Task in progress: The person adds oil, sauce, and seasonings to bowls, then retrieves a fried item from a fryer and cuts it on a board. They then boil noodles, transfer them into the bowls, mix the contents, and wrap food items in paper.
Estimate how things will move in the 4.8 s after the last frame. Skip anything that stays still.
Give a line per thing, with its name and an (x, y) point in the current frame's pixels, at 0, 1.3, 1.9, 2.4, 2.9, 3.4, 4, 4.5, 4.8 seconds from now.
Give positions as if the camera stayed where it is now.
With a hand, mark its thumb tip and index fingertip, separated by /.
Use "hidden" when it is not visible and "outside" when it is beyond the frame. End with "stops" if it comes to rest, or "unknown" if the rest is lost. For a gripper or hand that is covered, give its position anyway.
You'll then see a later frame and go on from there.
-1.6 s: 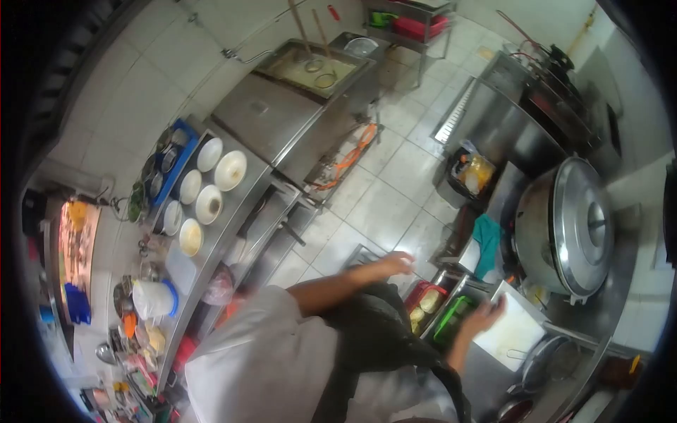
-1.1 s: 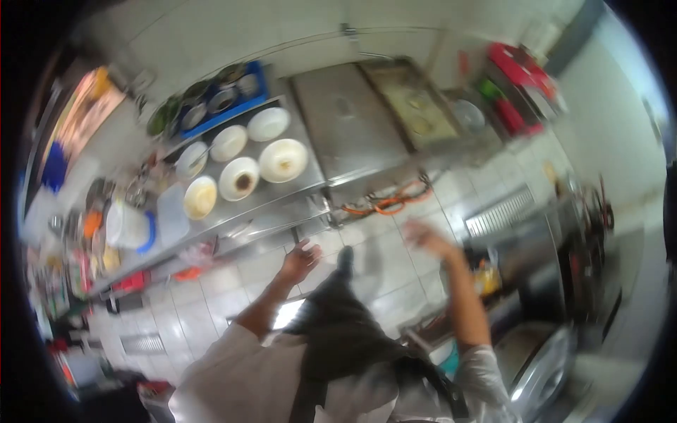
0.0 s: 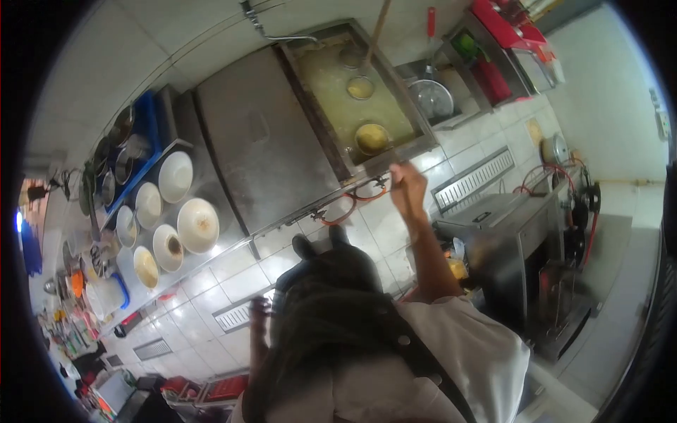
steel pot of yellow oil: (122, 125) (122, 125) (122, 127) (126, 118) (94, 162) (150, 208) (146, 206) (136, 214) (129, 226)
small steel oil ladle: hidden hidden (122, 126) (112, 132) (100, 140) (130, 158) (168, 177) (131, 207) (136, 201)
left hand: (266, 302)/(265, 297) (89, 279)/(86, 275) (108, 286)/(108, 282) (139, 231)/(135, 227) (94, 211)/(102, 196) (141, 221)/(141, 206) (130, 221)/(135, 208) (124, 230)/(127, 216) (120, 244)/(121, 232)
right hand: (396, 166)/(395, 171) (87, 253)/(88, 250) (121, 125)/(124, 119) (129, 109)/(132, 111) (93, 149)/(96, 151) (143, 193)/(149, 188) (171, 167)/(172, 170) (128, 205)/(131, 202) (135, 186)/(136, 190)

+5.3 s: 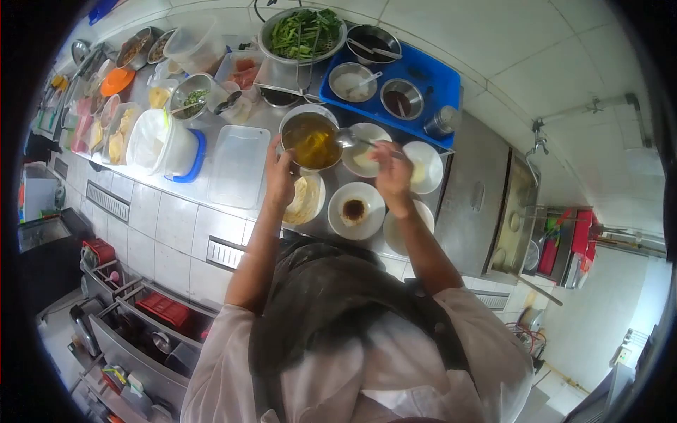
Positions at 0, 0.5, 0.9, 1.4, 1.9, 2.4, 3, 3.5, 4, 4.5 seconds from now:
steel pot of yellow oil: (312, 141) (273, 144) (300, 157) (403, 199) (399, 191) (456, 185) (444, 67) (437, 72) stops
small steel oil ladle: (359, 141) (325, 124) (358, 147) (435, 221) (447, 232) (456, 186) (455, 64) (445, 69) stops
steel pot of dark sauce: (372, 45) (372, 45) (372, 45) (372, 45) (372, 45) (372, 45) (373, 45) (365, 47) (382, 41) (387, 120)
thin-handled steel sauce ladle: (361, 45) (361, 45) (361, 45) (361, 45) (361, 45) (361, 45) (360, 45) (352, 47) (367, 40) (373, 112)
wide-handled steel sauce ladle: (386, 53) (386, 53) (386, 53) (386, 53) (386, 53) (386, 53) (381, 54) (374, 56) (391, 53) (398, 137)
left hand: (291, 151)/(285, 136) (257, 157)/(250, 144) (279, 164)/(276, 147) (383, 194)/(384, 178) (384, 187)/(382, 170) (437, 176)/(441, 168) (355, 55)/(346, 53) (347, 58)/(343, 58) (360, 48)/(353, 51) (357, 123)/(359, 110)
right hand: (378, 150)/(376, 145) (351, 120)/(344, 119) (387, 153)/(380, 150) (458, 232)/(447, 227) (457, 241)/(453, 237) (475, 184)/(469, 174) (461, 69)/(453, 68) (454, 82)/(465, 76) (447, 45)/(445, 48) (418, 114)/(403, 115)

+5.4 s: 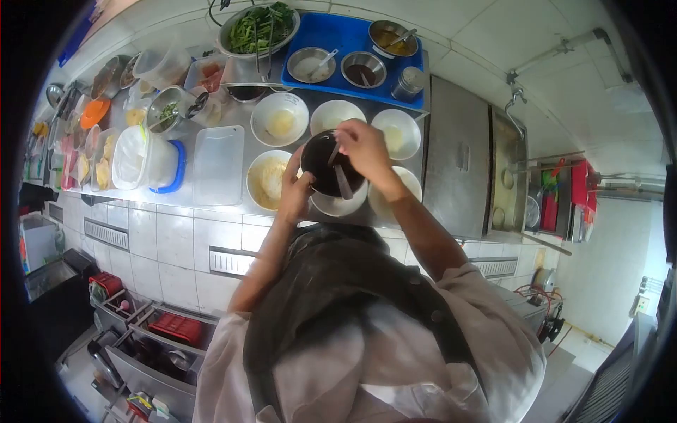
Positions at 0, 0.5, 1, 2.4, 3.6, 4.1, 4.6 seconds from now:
steel pot of dark sauce: (333, 164) (320, 140) (305, 135) (294, 137) (267, 156) (281, 160) (288, 158)
thin-handled steel sauce ladle: (334, 152) (344, 116) (355, 113) (299, 129) (257, 145) (284, 156) (297, 156)
wide-handled steel sauce ladle: (343, 182) (331, 158) (318, 152) (314, 150) (283, 172) (303, 159) (312, 160)
left hand: (313, 177)/(310, 145) (300, 155)/(296, 131) (288, 151)/(280, 129) (280, 154)/(270, 131) (244, 173)/(244, 147) (257, 175)/(259, 150) (266, 175)/(267, 152)
right hand: (338, 136)/(338, 129) (379, 110)/(374, 110) (375, 122)/(369, 114) (318, 117)/(310, 110) (267, 148)/(271, 127) (315, 153)/(314, 148) (345, 150)/(338, 147)

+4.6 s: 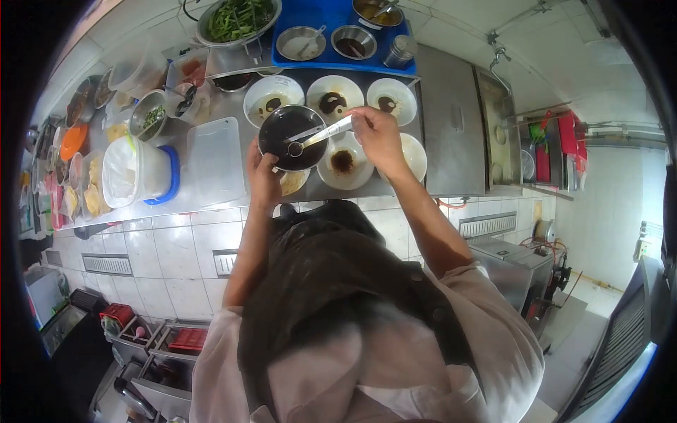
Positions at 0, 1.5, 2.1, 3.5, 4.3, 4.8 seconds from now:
steel pot of dark sauce: (293, 137) (357, 131) (324, 0) (314, 6) stops
thin-handled steel sauce ladle: (303, 134) (374, 130) hidden outside stops
wide-handled steel sauce ladle: (320, 135) (364, 124) outside (319, 2) stops
metal seasoning shaker: (401, 52) (401, 52) (401, 52) (408, 110) (322, 94) (403, 137)
left hand: (274, 158)/(271, 135) (349, 141)/(342, 115) (319, 3)/outside (407, 93)/(416, 97) (298, 88)/(322, 79) (382, 118)/(399, 123)
right hand: (356, 119)/(348, 117) (395, 102)/(389, 98) (361, 3)/outside (425, 127)/(440, 102) (320, 110)/(336, 64) (391, 160)/(421, 123)

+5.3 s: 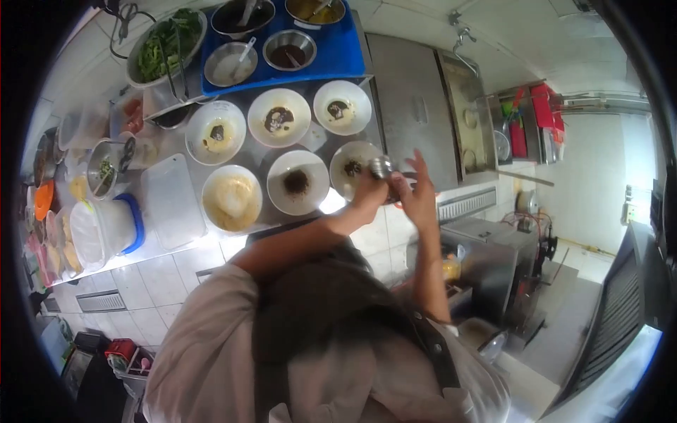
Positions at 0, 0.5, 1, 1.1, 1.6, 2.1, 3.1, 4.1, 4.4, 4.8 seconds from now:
metal seasoning shaker: (383, 176) (338, 48) stops
small spoon for brown seasoning: (292, 58) (292, 58) (319, 75) (325, 78) (351, 96) (300, 72) (277, 63) (292, 50) (292, 52) (291, 55)
small spoon for white seasoning: (244, 53) (244, 53) (244, 53) (244, 53) (244, 53) (244, 53) (244, 53) (244, 53) (247, 73) (252, 102)
left hand: (394, 173)/(392, 167) (246, 86)/(239, 81) (244, 128)/(240, 122) (237, 139)/(234, 134) (213, 191)/(213, 184) (191, 232)/(188, 223) (181, 251)/(177, 241) (216, 207)/(213, 194) (220, 245)/(214, 235) (223, 242)/(216, 232)
right hand: (393, 179)/(414, 156) (338, 53)/(352, 26) (289, 56)/(290, 52) (292, 54)/(293, 51) (358, 102)/(356, 99) (307, 83)/(302, 82) (273, 86)/(266, 76) (297, 49)/(293, 45) (214, 57)/(211, 56) (211, 56)/(210, 57)

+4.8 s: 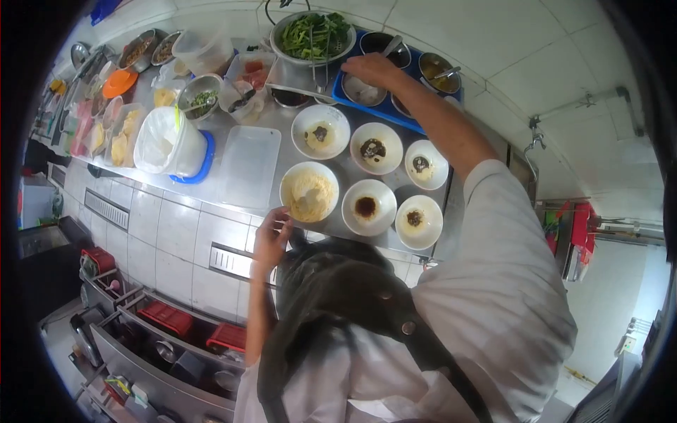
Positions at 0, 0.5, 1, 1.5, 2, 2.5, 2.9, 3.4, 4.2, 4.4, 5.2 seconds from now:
small steel bowl of white seasoning: (364, 88) (360, 160) (402, 177) (419, 176) (411, 168) (419, 165) (404, 160) (350, 147) (311, 142) (289, 145) (384, 169)
small spoon for white seasoning: (369, 125) (362, 160) (399, 183) (415, 187) (426, 176) (415, 178) (420, 166) (384, 148) (329, 152) (336, 128) (386, 180)
left hand: (292, 221)/(289, 209) (340, 144)/(355, 140) (399, 183)/(401, 166) (421, 185)/(419, 159) (414, 163)/(410, 151) (421, 155)/(417, 147) (404, 149)/(400, 142) (347, 139)/(340, 130) (302, 136)/(297, 129) (280, 137)/(276, 131) (378, 159)/(379, 151)
right hand: (352, 70)/(350, 70) (359, 131)/(357, 127) (420, 192)/(419, 189) (433, 196)/(429, 189) (449, 184)/(442, 178) (435, 181)/(429, 175) (445, 172)/(442, 164) (403, 151)/(398, 145) (343, 145)/(337, 143) (345, 129)/(339, 127) (402, 181)/(397, 176)

